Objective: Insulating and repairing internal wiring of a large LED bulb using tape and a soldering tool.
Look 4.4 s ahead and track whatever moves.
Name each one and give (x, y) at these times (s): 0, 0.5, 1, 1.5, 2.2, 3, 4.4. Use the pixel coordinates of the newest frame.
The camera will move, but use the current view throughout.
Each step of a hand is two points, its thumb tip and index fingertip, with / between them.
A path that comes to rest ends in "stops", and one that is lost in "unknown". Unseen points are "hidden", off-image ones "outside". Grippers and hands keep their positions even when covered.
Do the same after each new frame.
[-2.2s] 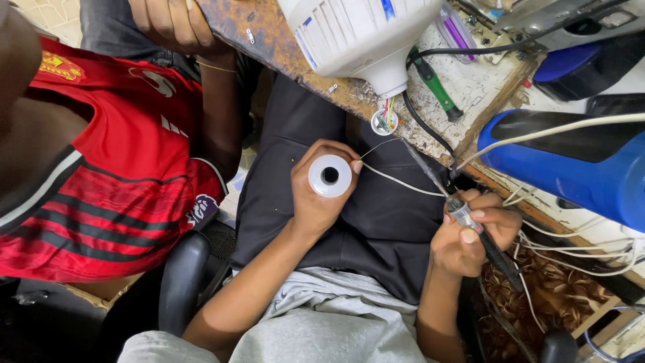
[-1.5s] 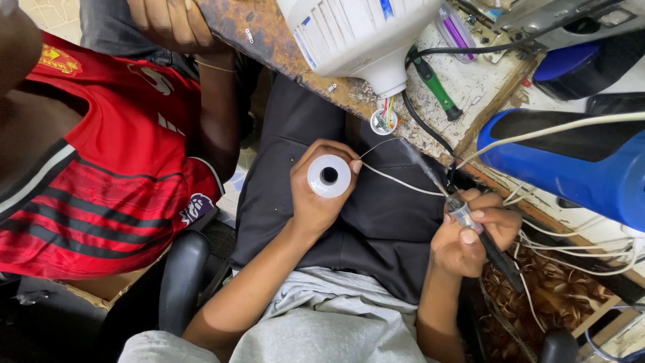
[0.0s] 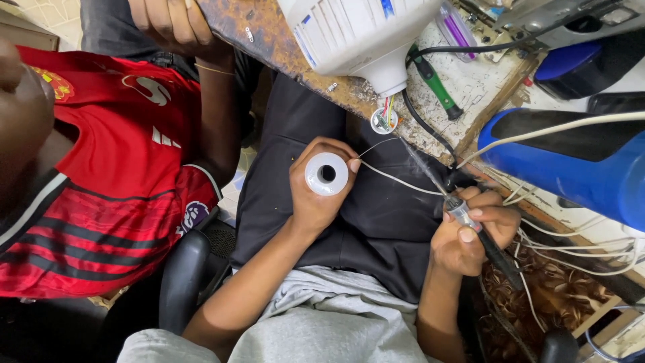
white spool of solder wire: (326, 173) (326, 173) (326, 173) (326, 173) (326, 173) (320, 197) (360, 152)
soldering iron with black handle: (461, 213) (461, 212) (460, 212) (461, 212) (460, 212) (564, 301) outside
left hand: (360, 155)/(352, 168) (359, 156)/(352, 168) (359, 155)/(352, 167) (359, 155)/(351, 168) (360, 155)/(352, 167) (359, 186)/(354, 188) (401, 146)/(377, 111)
right hand: (464, 229)/(479, 220) (464, 230)/(478, 221) (463, 228)/(478, 220) (465, 230)/(480, 222) (464, 228)/(478, 221) (570, 346)/(593, 316) outside

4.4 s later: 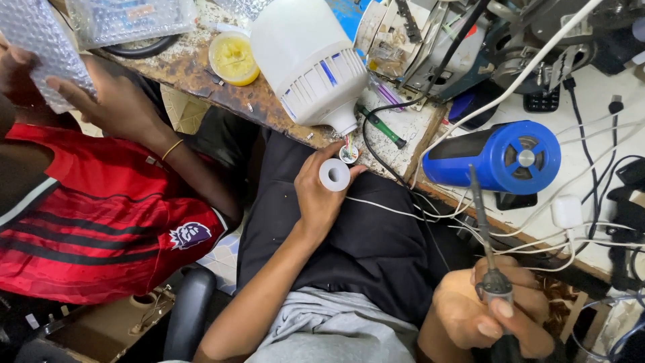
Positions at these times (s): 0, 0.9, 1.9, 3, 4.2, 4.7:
white spool of solder wire: (335, 174) (324, 171) (291, 189) (322, 171) (314, 172) (316, 165)
soldering iron with black handle: (495, 285) (443, 249) (423, 242) (428, 234) stops
small round white bulb cap: (349, 155) (347, 160) (348, 153) (350, 153) (348, 156) (350, 142)
left hand: (363, 167)/(342, 144) (348, 168)/(350, 144) (325, 183)/(316, 181) (348, 163)/(346, 161) (345, 165)/(335, 157) (343, 153)/(330, 145)
right hand: (493, 329)/(504, 308) (451, 270)/(451, 262) (434, 256)/(431, 249) (437, 246)/(438, 239) (439, 240)/(440, 236) (441, 240)/(442, 235)

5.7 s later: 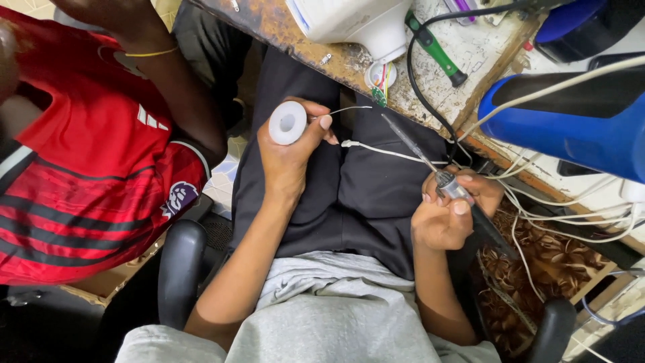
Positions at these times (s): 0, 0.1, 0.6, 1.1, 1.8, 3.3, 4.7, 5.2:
soldering iron with black handle: (453, 189) (451, 184) (441, 180) (438, 180) stops
right hand: (459, 200)/(465, 183) (458, 195)/(462, 178) (442, 193)/(451, 174) (437, 193)/(446, 177) stops

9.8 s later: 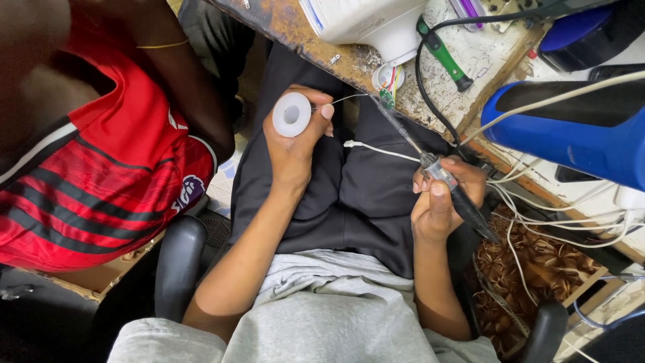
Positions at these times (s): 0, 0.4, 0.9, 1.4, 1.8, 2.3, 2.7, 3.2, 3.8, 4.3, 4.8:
white spool of solder wire: (291, 114) (291, 115) (290, 114) (291, 114) (291, 114) (291, 113) (291, 114) (305, 129) (349, 125) (351, 124) (342, 119)
soldering iron with black handle: (435, 169) (434, 171) (436, 169) (435, 168) (436, 169) (437, 171) (436, 169) (453, 185) (476, 198) (473, 197) (466, 191)
left hand: (332, 105)/(328, 101) (333, 105)/(327, 103) (332, 105)/(327, 102) (332, 105)/(327, 101) (332, 105)/(327, 101) (331, 105)/(328, 101) (331, 106)/(327, 102) (350, 111)/(345, 103) (374, 102)/(372, 86) (368, 101)/(373, 103) (374, 106)/(371, 104)
right hand: (437, 182)/(446, 166) (437, 182)/(446, 165) (439, 181)/(445, 164) (438, 180)/(444, 162) (439, 182)/(445, 163) (439, 183)/(446, 166) (436, 180)/(444, 164) (467, 197)/(466, 178) (495, 211)/(490, 193) (492, 207)/(488, 192) (482, 201)/(482, 189)

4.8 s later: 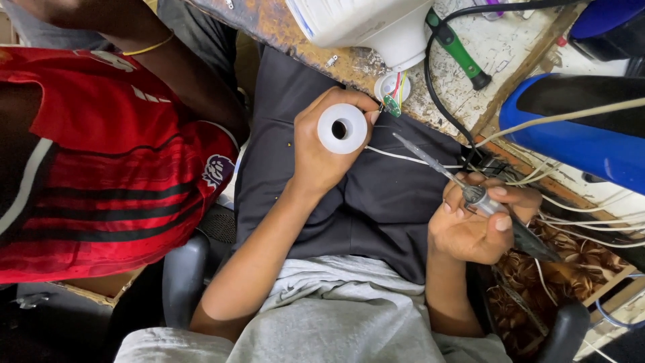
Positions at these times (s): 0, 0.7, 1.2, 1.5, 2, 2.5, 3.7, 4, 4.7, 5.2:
white spool of solder wire: (342, 128) (311, 123) (289, 116) (294, 115) stops
soldering iron with black handle: (481, 200) (466, 189) (457, 183) (453, 183) (450, 182) (449, 181) (443, 197) (434, 200) stops
left hand: (377, 112)/(373, 111) (357, 107)/(349, 103) (337, 96)/(323, 89) (341, 97)/(327, 90) (341, 97)/(329, 91) stops
right hand: (499, 212)/(499, 197) (481, 205)/(481, 189) (464, 202)/(467, 184) (460, 202)/(464, 184) (456, 201)/(460, 182) (455, 198)/(459, 180) (457, 209)/(460, 194) (441, 221)/(451, 203) stops

